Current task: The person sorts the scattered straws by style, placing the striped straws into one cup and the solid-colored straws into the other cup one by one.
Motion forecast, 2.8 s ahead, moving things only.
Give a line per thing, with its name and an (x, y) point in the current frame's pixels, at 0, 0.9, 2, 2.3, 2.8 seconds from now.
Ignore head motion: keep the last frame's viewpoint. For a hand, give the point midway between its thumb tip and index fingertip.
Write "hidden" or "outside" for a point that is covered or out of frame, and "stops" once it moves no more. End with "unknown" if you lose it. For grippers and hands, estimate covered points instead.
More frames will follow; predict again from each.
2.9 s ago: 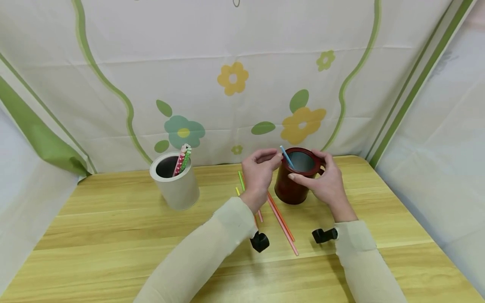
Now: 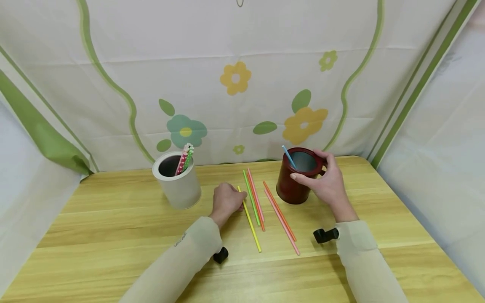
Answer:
yellow straw: (249, 219) (245, 215) (240, 209) (241, 205) hidden
left hand: (243, 199) (238, 193) (232, 188) (231, 182) unknown

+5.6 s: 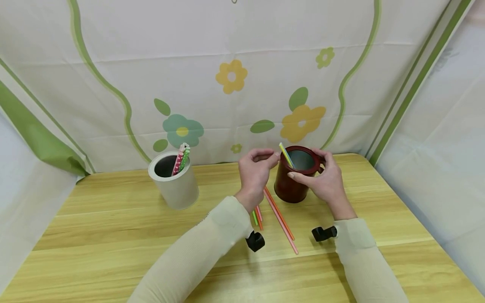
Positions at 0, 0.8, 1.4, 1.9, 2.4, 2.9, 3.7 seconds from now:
green straw: (255, 217) (255, 217) (255, 217) (246, 197) (246, 197) (245, 197) hidden
left hand: (278, 153) (254, 165) (242, 184) (247, 187) stops

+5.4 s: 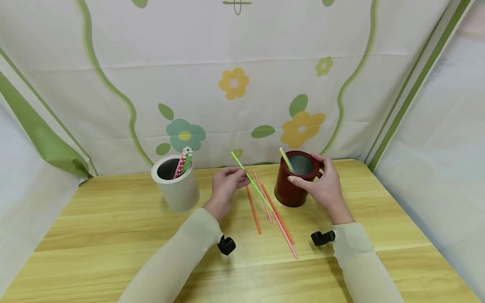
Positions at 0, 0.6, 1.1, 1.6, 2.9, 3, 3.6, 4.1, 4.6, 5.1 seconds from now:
green straw: (252, 181) (255, 153) (264, 149) (278, 155) (288, 160) stops
left hand: (244, 171) (249, 147) (259, 144) (278, 155) (283, 158) (283, 158) (273, 161) (250, 173) (244, 187) (249, 191)

